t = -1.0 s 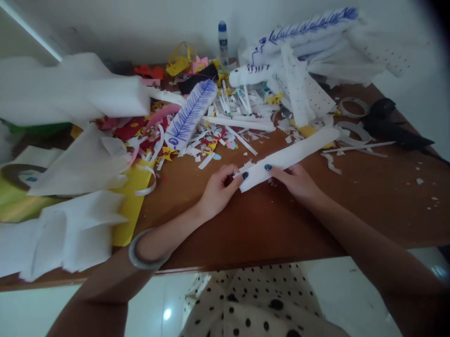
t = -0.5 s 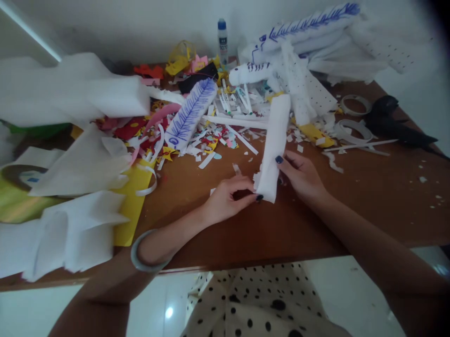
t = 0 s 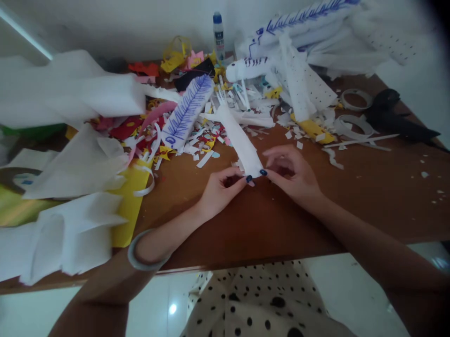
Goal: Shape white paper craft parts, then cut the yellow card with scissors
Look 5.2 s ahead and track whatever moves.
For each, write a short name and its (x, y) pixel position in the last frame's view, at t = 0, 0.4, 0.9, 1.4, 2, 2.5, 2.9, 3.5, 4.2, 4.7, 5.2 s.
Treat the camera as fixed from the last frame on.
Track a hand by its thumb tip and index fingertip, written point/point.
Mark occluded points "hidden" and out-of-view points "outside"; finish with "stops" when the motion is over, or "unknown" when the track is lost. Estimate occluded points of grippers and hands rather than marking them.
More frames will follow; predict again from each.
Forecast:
folded white tissue strip: (240, 142) (229, 149) (226, 148) (226, 150) (227, 150) (228, 149) (237, 151) (242, 153) (308, 143) (307, 167) (307, 173)
left hand: (253, 181)/(250, 184) (250, 183)/(249, 182) (250, 184)/(249, 182) (250, 184)/(250, 184) (251, 184)/(250, 183) (252, 183)/(251, 183) (252, 186)/(249, 186) (251, 186)/(250, 185) (254, 186)/(250, 184) (251, 181)/(243, 189) (250, 180)/(242, 187)
right hand: (265, 173)/(264, 158) (263, 180)/(255, 177) (263, 180)/(257, 180) (262, 178)/(257, 180) (263, 179)/(257, 179) (264, 181)/(258, 181) (263, 182)/(261, 182) (261, 176)/(256, 171) (261, 176)/(265, 166) (258, 183)/(260, 176) unknown

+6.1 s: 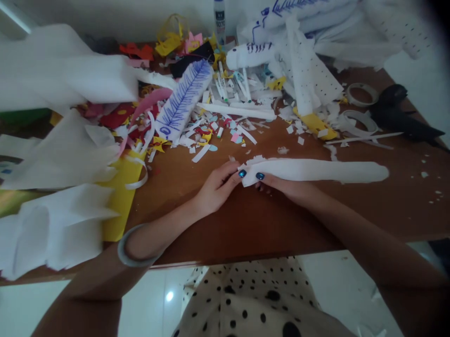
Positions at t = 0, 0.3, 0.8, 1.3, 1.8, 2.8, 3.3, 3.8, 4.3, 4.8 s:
folded white tissue strip: (314, 170) (300, 150) (265, 146) (285, 142) (305, 118) (299, 113) (298, 111) (295, 108) (292, 101) (277, 96)
left hand: (248, 176)/(246, 183) (248, 178)/(241, 185) (245, 176)/(238, 179) (244, 176)/(249, 171) (248, 180)/(253, 177) (249, 179)/(251, 182) stops
right hand: (258, 174)/(255, 181) (255, 185)/(249, 171) (256, 180)/(245, 176) (257, 180)/(254, 179) (260, 182)/(259, 181) stops

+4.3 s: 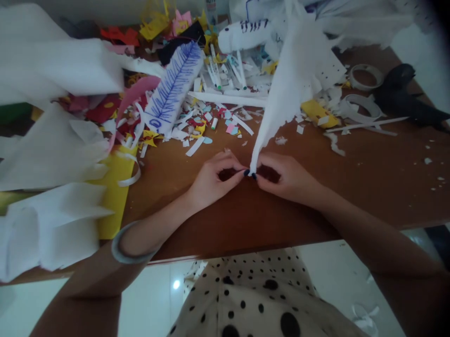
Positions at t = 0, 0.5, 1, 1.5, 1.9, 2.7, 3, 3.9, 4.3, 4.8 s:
folded white tissue strip: (290, 84) (272, 79) (253, 84) (294, 111) (272, 86) (259, 116) (264, 123) (306, 105) (304, 107) (336, 97)
blue-patterned paper fish with long white fins: (174, 87) (174, 87) (174, 87) (174, 87) (174, 87) (174, 87) (174, 87) (174, 87) (174, 87) (170, 79)
small translucent tape backing strip: hidden hidden hidden hidden hidden (248, 162) (231, 159) stops
left hand: (246, 173)/(246, 176) (245, 173)/(248, 174) (243, 175)/(244, 178) (243, 170)/(248, 170) (244, 171)/(247, 172) (236, 164)/(236, 164) (221, 144)/(224, 146) (210, 143)/(213, 154) (207, 135)/(205, 147) (191, 115)/(182, 86)
right hand: (259, 179)/(256, 179) (260, 177)/(258, 177) (259, 178)/(259, 179) (259, 177)/(257, 176) (260, 176)/(257, 177) (263, 168)/(260, 166) (265, 162)/(260, 158) (268, 142)/(266, 138) (276, 135)/(275, 131) (303, 115)/(302, 116)

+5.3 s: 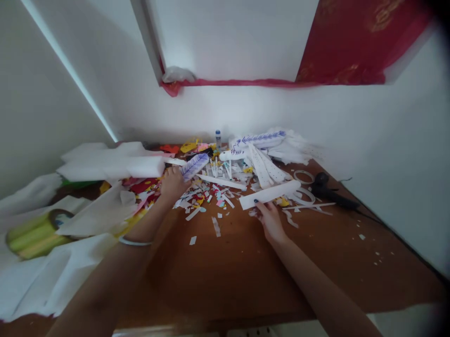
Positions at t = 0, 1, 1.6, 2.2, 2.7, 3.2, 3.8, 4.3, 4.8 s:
folded white tissue strip: (271, 193) (275, 197) (272, 197) (279, 197) (287, 200) (283, 198) (283, 202) (279, 198) (276, 199)
blue-patterned paper fish with long white fins: (190, 169) (204, 194) (206, 203) (199, 199) (204, 205) (206, 203) (209, 206) (211, 208) (207, 212)
left hand: (191, 180)/(180, 167) (191, 208)/(193, 190) (191, 212)/(195, 195) (189, 211)/(190, 191) (193, 212)/(195, 193) (194, 211)/(196, 196) (195, 214)/(198, 198) (195, 217)/(200, 200) (196, 221)/(200, 200)
right hand: (256, 201)/(258, 201) (256, 200)/(259, 200) (253, 201)/(254, 202) (256, 199)/(257, 202) (256, 202)/(253, 201) (254, 202)/(253, 201) (252, 204)/(253, 203) (252, 204)/(249, 205) (247, 208)/(245, 209)

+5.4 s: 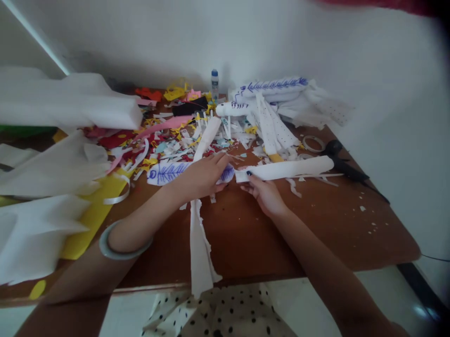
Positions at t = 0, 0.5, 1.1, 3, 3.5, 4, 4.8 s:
folded white tissue strip: (285, 169) (288, 170) (288, 171) (294, 174) (293, 174) (294, 174) (285, 167)
blue-patterned paper fish with long white fins: (188, 171) (187, 173) (186, 176) (178, 178) stops
right hand: (248, 175)/(246, 172) (250, 174)/(249, 170) (250, 173)/(250, 169) (251, 172)/(253, 169) (252, 171)/(255, 170) (251, 172)/(254, 171) (241, 182)/(244, 171)

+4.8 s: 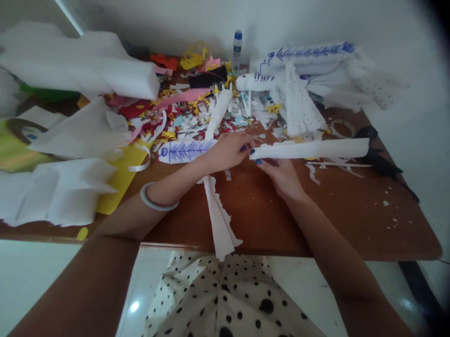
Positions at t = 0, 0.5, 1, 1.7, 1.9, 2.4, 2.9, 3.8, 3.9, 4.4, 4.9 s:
folded white tissue strip: (309, 149) (300, 156) (306, 156) (308, 163) (307, 164) (312, 167) (318, 167) (324, 160) (323, 157) (324, 158) (313, 140)
left hand: (247, 150)/(252, 151) (247, 153)/(249, 153) (249, 156)/(249, 157) (245, 154)/(250, 162) (246, 157)/(246, 161) (233, 170)/(243, 151) (234, 173)/(244, 157) (237, 165)/(247, 149) (238, 165)/(250, 150) (241, 168)/(251, 154) (239, 165)/(247, 151)
right hand: (259, 161)/(262, 150) (254, 168)/(260, 150) (252, 166)/(256, 155) (255, 163)/(258, 160) (255, 165)/(256, 162) (263, 159)/(263, 159) (265, 162)/(265, 163) (262, 159)/(265, 159) (262, 157)/(267, 157) (264, 156)/(269, 154) (268, 151)/(266, 148)

